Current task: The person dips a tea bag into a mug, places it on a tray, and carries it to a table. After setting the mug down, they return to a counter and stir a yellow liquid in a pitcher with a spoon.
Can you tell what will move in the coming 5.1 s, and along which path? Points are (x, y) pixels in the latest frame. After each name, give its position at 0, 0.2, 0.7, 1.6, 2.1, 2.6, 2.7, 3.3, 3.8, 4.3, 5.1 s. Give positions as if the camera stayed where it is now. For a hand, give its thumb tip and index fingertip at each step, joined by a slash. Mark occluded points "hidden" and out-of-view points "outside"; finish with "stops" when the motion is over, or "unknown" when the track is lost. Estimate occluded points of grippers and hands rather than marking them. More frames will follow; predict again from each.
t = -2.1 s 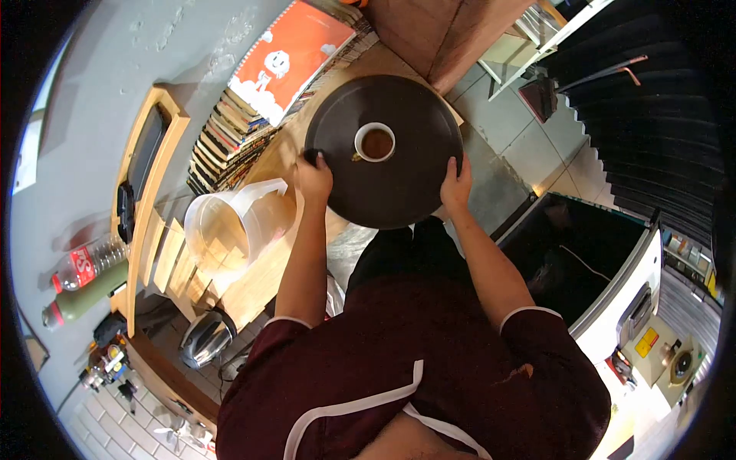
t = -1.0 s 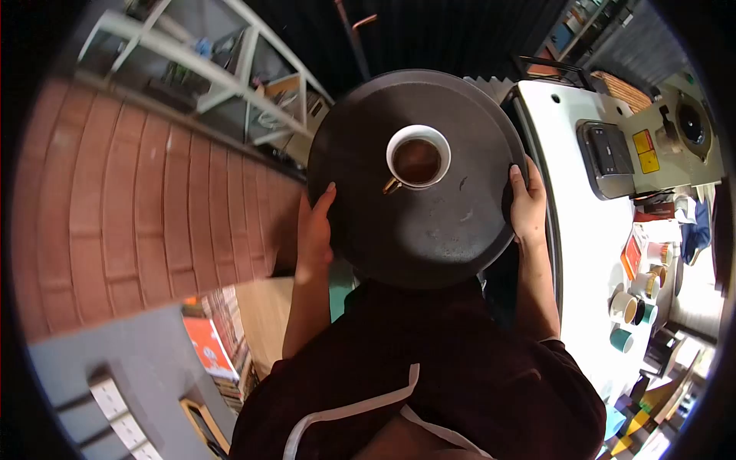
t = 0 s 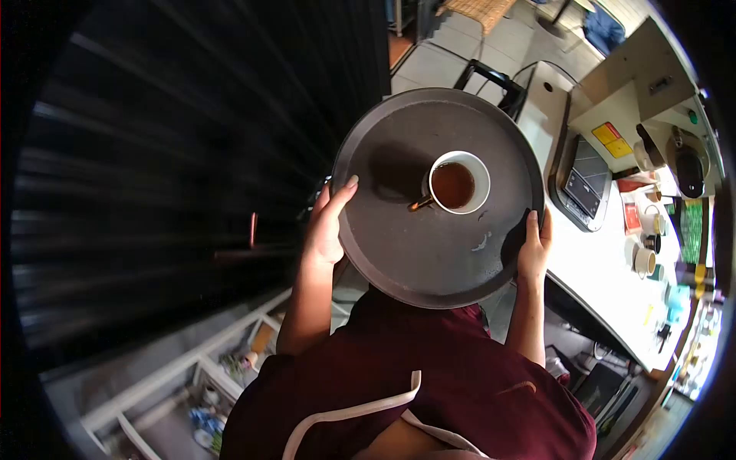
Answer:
round dark serving tray: (437, 198) (451, 157) (471, 90) (496, 43) (512, 22) (524, 12) (528, 12) (539, 1) (564, 14) (606, 48) (653, 101)
white mug with gold handle: (459, 183) (467, 143) (478, 77) (503, 31) (520, 19) (531, 7) (535, 7) (547, 2) (573, 16) (615, 50) (665, 97)
left hand: (352, 179)/(357, 168) (374, 121)/(377, 119) (412, 38)/(415, 45) outside/(470, 10) outside outside outside outside outside (596, 24)/(595, 32) (650, 81)/(648, 86)
right hand: (533, 209)/(536, 196) (539, 185)/(544, 176) (541, 140)/(550, 146) (527, 82)/(547, 101) (530, 54)/(548, 73) (545, 37)/(560, 52) (551, 35)/(566, 49) (560, 17)/(572, 31) (590, 27)/(604, 39) (604, 26)/(609, 36) (660, 93)/(657, 92)

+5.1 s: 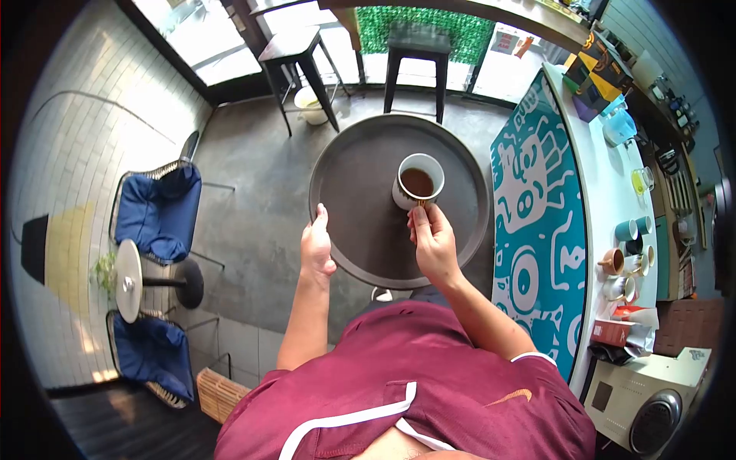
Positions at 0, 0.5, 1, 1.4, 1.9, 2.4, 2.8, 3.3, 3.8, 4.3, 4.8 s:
round dark serving tray: (399, 201) (422, 94) (392, 56) (361, 26) (360, 16) (363, 18) (367, 18) (369, 23) (332, 34) (259, 162) (273, 330)
white mug with gold handle: (417, 182) (459, 49) outside outside outside outside outside outside outside hidden hidden
left hand: (321, 203)/(337, 204) (359, 85)/(371, 91) (345, 50)/(352, 54) (327, 22)/(332, 27) (326, 12)/(330, 19) (328, 15)/(331, 22) (332, 14)/(334, 23) (326, 20)/(329, 25) (293, 64)/(284, 70) (270, 235)/(276, 231) (333, 376)/(327, 375)
right hand: (417, 207)/(409, 212) (468, 65)/(463, 72) outside outside outside outside outside outside (388, 14)/(371, 25) (274, 93)/(273, 108) (217, 259)/(235, 269)

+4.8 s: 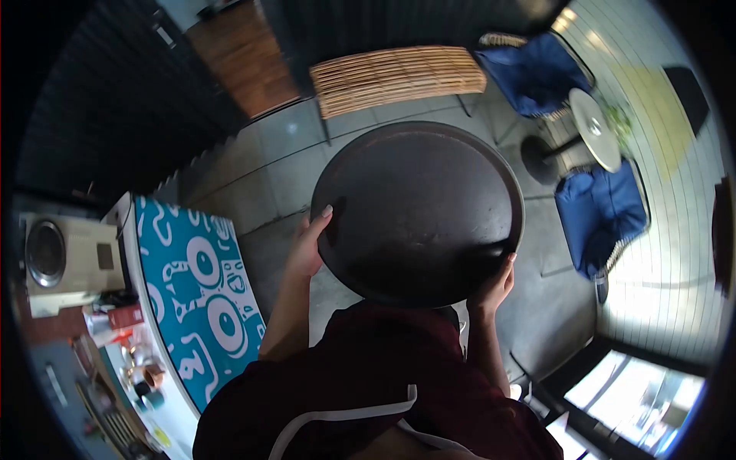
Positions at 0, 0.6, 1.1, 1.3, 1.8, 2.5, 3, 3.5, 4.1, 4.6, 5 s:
round dark serving tray: (417, 214) (319, 86) (172, 100) (152, 100) (122, 107) (87, 161) (72, 189) (65, 215) (66, 254) (65, 275) (66, 294)
left hand: (327, 204)/(338, 195) (250, 130)/(257, 129) (136, 152)/(144, 149) (121, 151)/(129, 149) (101, 149)/(107, 152) (85, 195)/(90, 196) (73, 210)/(78, 215) (66, 240)/(70, 243) (69, 269)/(74, 273) (68, 281)/(73, 285) (69, 298)/(74, 301)
right hand: (516, 252)/(492, 249) (423, 58)/(401, 64) (229, 40)/(227, 50) (200, 43)/(200, 52) (149, 65)/(149, 72) (92, 126)/(95, 130) (72, 163)/(77, 165) (64, 195)/(67, 196) (61, 240)/(64, 243) (60, 266)/(62, 268) (61, 288)/(63, 291)

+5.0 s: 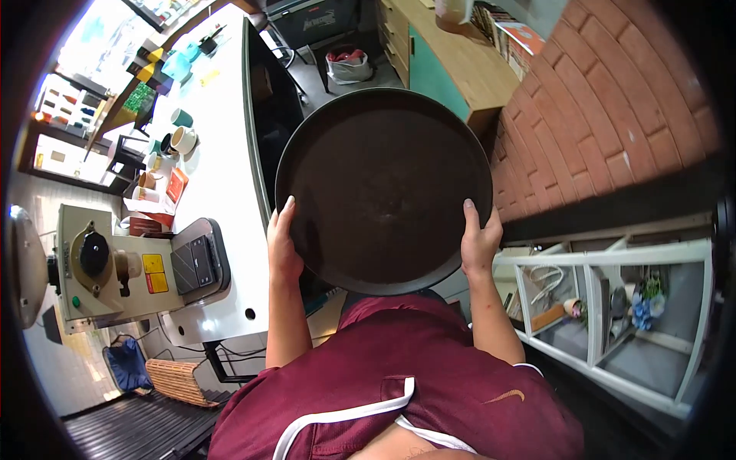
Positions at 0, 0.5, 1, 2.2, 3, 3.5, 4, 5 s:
round dark serving tray: (384, 191) (363, 69) (432, 54) (473, 65) (466, 46) (466, 46) hidden hidden
left hand: (287, 199)/(298, 194) (291, 77)/(291, 77) (380, 31)/(378, 39) (460, 29)/(459, 42) (397, 10)/(398, 19) (268, 14)/(270, 15) (213, 47)/(214, 49) (207, 64)/(210, 72)
right hand: (471, 197)/(471, 188) (435, 72)/(444, 74) (487, 80)/(490, 83) (495, 103)/(502, 109) (449, 25)/(451, 26) outside (248, 12)/(247, 13) (206, 17)/(208, 20)

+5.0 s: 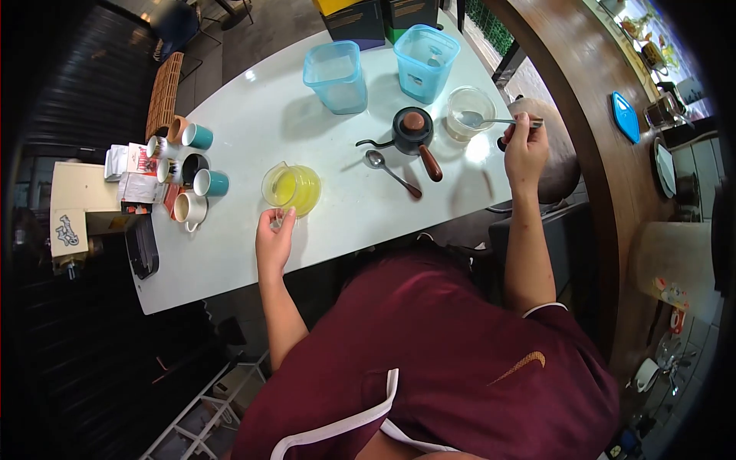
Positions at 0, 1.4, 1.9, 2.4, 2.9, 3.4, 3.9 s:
small glass pitcher of yellow liquid: (291, 189) (312, 177) (326, 188) (322, 199) (319, 195) (328, 187) (332, 183)
long metal spoon: (501, 121) (315, 155) (504, 111) (482, 116) (488, 122) stops
left hand: (292, 207)/(285, 212) (306, 207)/(271, 222) (321, 212)/(286, 225) (320, 224)/(284, 239) (315, 223)/(284, 237) (322, 210)/(289, 222) (324, 204)/(292, 214)
right hand: (523, 112)/(513, 116) (440, 144)/(424, 145) (554, 118)/(547, 118) (511, 104)/(507, 106) (509, 121)/(518, 115) (437, 152)/(425, 167) (433, 147)/(423, 161)

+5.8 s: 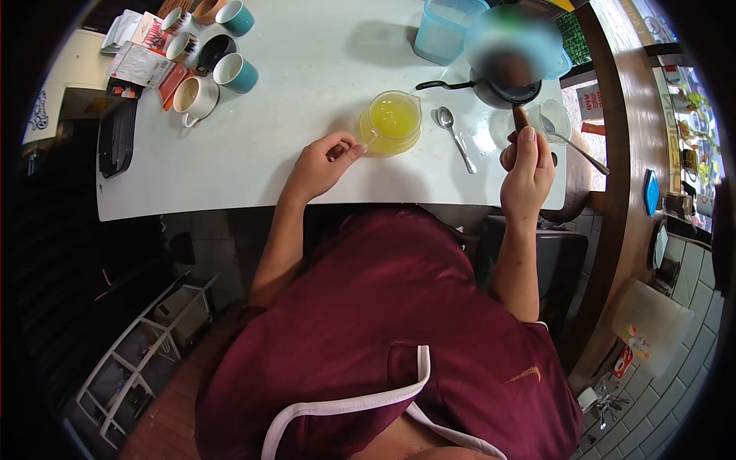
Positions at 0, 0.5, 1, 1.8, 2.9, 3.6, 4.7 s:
black gooseneck kettle with wooden handle: hidden hidden (507, 80) (507, 81) (508, 79) (507, 99) (498, 107)

